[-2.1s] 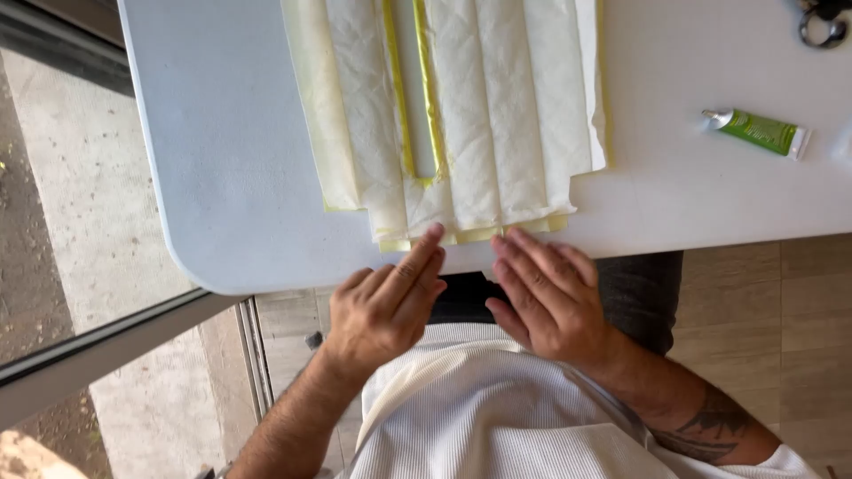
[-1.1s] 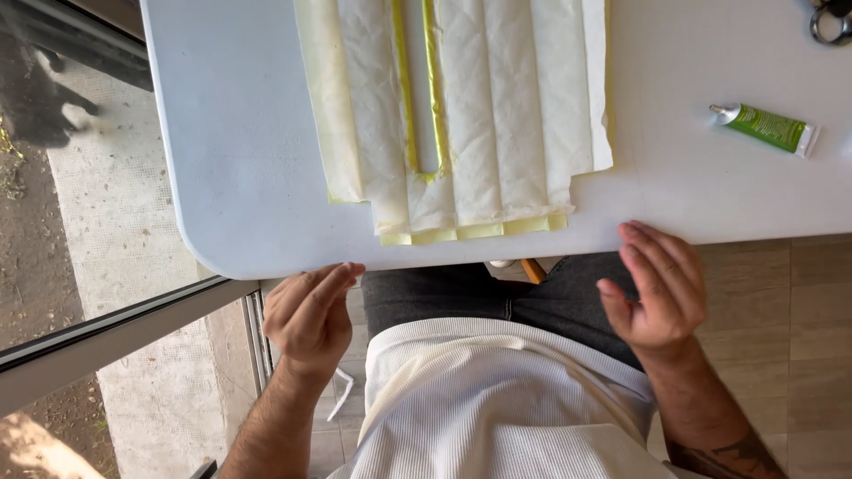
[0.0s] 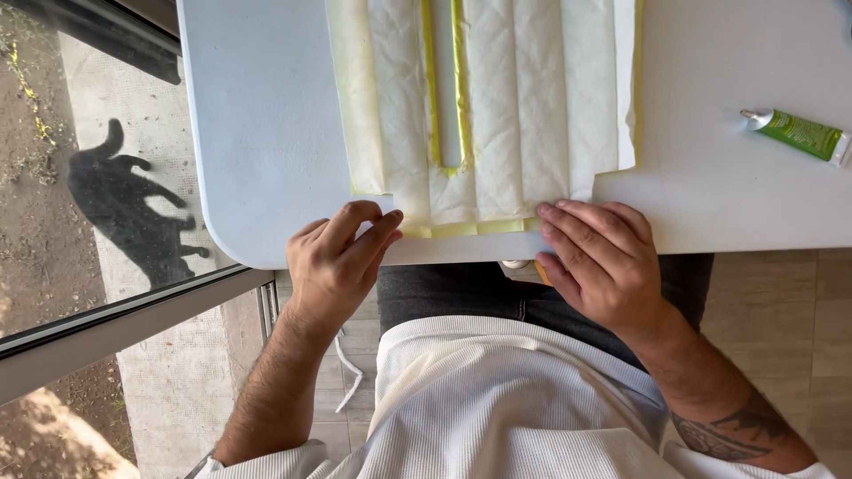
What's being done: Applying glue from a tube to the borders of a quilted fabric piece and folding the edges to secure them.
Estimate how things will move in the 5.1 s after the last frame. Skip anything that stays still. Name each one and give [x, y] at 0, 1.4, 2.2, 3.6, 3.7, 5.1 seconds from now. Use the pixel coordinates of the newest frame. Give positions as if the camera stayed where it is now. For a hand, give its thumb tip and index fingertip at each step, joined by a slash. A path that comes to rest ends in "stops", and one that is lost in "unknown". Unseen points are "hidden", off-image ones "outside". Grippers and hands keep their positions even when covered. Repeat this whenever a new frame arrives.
white quilted fabric with yellow trim: [486, 90] [486, 90] [486, 90] [488, 88] [487, 90] [512, 83]
green glue tube: [800, 134] [800, 134] [800, 134] [800, 134] [800, 134] [801, 203]
left hand: [392, 222]/[396, 219] [397, 225]/[400, 218] [397, 224]/[406, 222] [404, 236]/[419, 238] [404, 233]/[413, 229] [470, 218]/[472, 225]
right hand: [536, 251]/[535, 225] [538, 252]/[538, 221] [538, 252]/[536, 223] [547, 255]/[544, 220] [545, 254]/[544, 222] [786, 200]/[807, 182]

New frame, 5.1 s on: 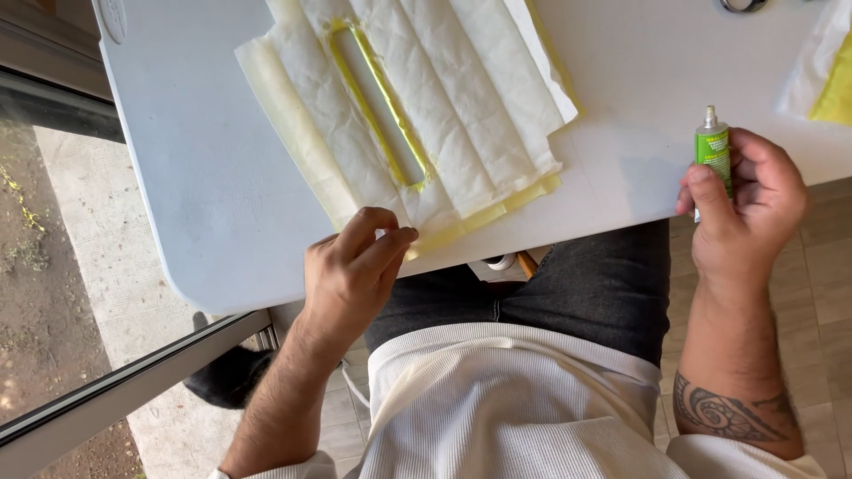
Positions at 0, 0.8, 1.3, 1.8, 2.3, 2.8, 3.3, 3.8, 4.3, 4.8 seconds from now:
white quilted fabric with yellow trim: [415, 100] [438, 106] [430, 96] [425, 95] [425, 95] [425, 95] [425, 95] [425, 95] [420, 90] [377, 98]
green glue tube: [712, 160] [703, 160] [700, 162] [695, 164] [692, 160] [692, 159] [691, 161] [689, 160] [722, 163] [604, 86]
left hand: [405, 229]/[407, 235] [424, 249]/[434, 256] [382, 214]/[417, 212] [426, 211]/[437, 228] [499, 60]/[532, 74] [521, 129]/[520, 101] [491, 87]/[480, 113] [453, 108]/[429, 151] [487, 174]/[497, 133] [480, 162]/[494, 155]
right hand: [694, 159]/[712, 139] [681, 162]/[705, 138] [678, 162]/[701, 136] [673, 168]/[696, 136] [679, 169]/[699, 134] [680, 169]/[699, 134] [677, 169]/[697, 135] [674, 173]/[697, 137] [723, 173]/[722, 153] [613, 70]/[605, 77]

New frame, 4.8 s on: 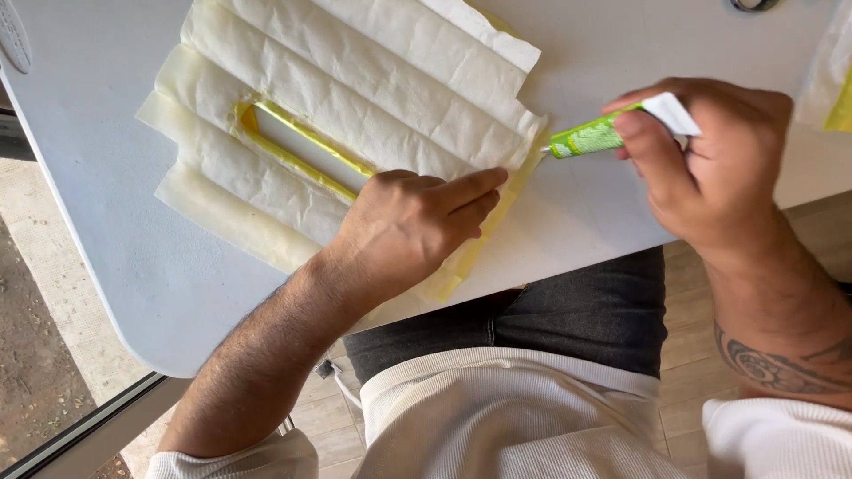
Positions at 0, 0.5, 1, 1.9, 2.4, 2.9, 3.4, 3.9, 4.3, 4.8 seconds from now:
white quilted fabric with yellow trim: [346, 133] [342, 132] [344, 133] [344, 134] [353, 129] [355, 130] [356, 129] [356, 125] [358, 124] [355, 118]
green glue tube: [615, 129] [584, 118] [595, 103] [573, 125] [595, 125] [554, 155] [544, 173] [557, 143] [519, 206] [505, 233]
left hand: [471, 204]/[487, 196] [471, 200]/[480, 196] [473, 203]/[480, 198] [474, 199]/[480, 197] [462, 188]/[464, 200] [470, 222]/[465, 191] [472, 227]/[456, 196] [468, 254]/[475, 175] [468, 268]/[478, 171] [465, 260]/[474, 158]
right hand: [626, 110]/[612, 110] [580, 100]/[587, 101] [593, 85]/[601, 89] [565, 108]/[570, 108] [594, 105]/[598, 107] [539, 146]/[549, 133] [530, 169]/[536, 159] [546, 132]/[558, 124] [505, 213]/[515, 189] [500, 240]/[504, 227]

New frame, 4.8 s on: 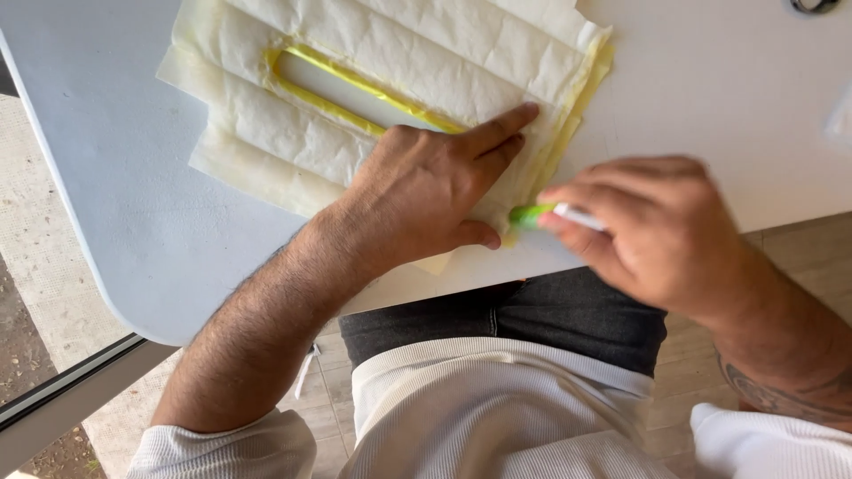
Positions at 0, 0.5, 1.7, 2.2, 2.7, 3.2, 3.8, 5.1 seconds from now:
green glue tube: [550, 216] [554, 216] [587, 214] [561, 233] [566, 235] [571, 226] [581, 196] [616, 126]
left hand: [490, 243]/[515, 135] [482, 243]/[512, 130] [488, 250]/[512, 131] [482, 224]/[507, 138] stops
right hand: [546, 222]/[548, 209] [548, 216]/[557, 195] [589, 217]/[587, 190] [555, 237]/[563, 216] [563, 248]/[568, 220] [563, 229]/[570, 210] [569, 194]/[576, 180] [607, 112]/[622, 111]

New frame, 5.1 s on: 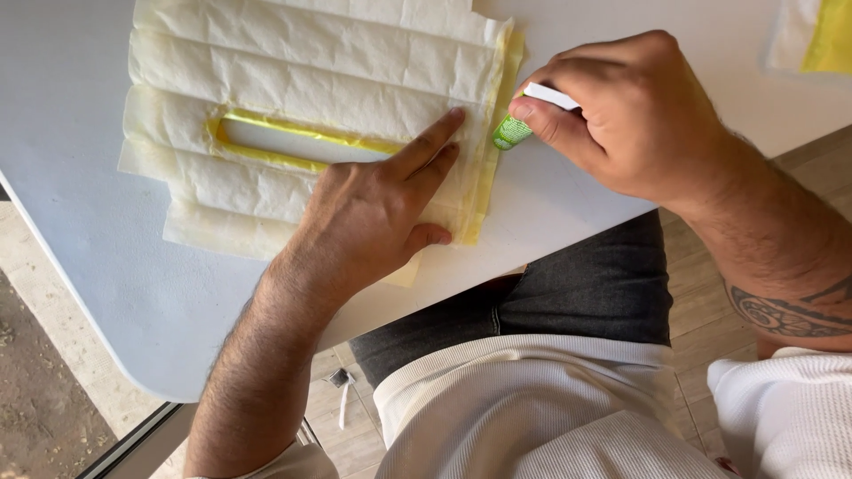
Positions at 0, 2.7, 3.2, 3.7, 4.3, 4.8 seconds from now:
green glue tube: [528, 116] hidden hidden hidden [635, 158] [423, 194]
left hand: [437, 235]/[447, 144] [437, 238]/[444, 147] [437, 238]/[444, 148] [439, 237]/[446, 144] [317, 138]/[357, 56] [314, 114]/[311, 44]

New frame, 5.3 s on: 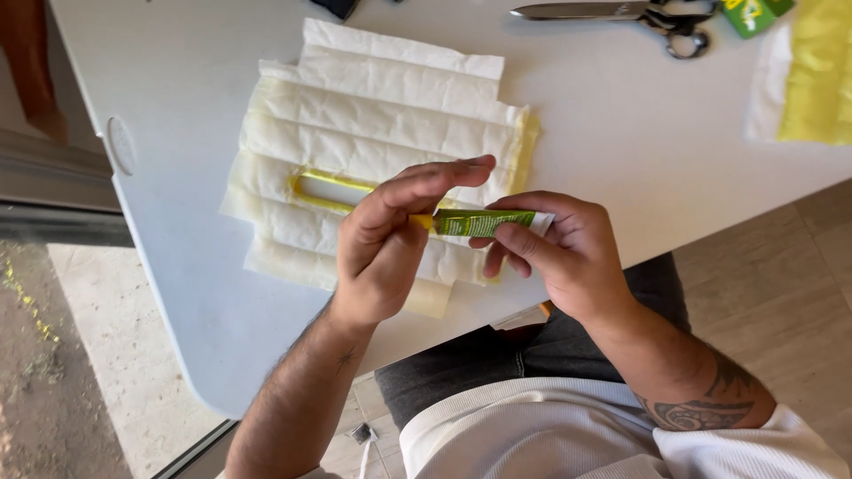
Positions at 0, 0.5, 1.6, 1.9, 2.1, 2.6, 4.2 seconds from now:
white quilted fabric with yellow trim: [383, 162] [382, 163] [351, 149] [346, 155] [335, 154] [342, 155] [344, 158]
green glue tube: [490, 224] [648, 105] [606, 126] stops
small yellow tube cap: [422, 222] [625, 60] [591, 76] stops
black-handled metal scissors: [639, 13] [639, 13] [578, 88] [562, 108] [561, 229] [546, 231] hidden
left hand: [419, 221]/[448, 182] [414, 203]/[402, 156] [428, 212]/[460, 200] [410, 220]/[437, 210] [418, 215]/[450, 207] [428, 221]/[465, 204] [431, 211]/[468, 183]
right hand: [501, 232]/[491, 214] [636, 139]/[661, 82] unknown

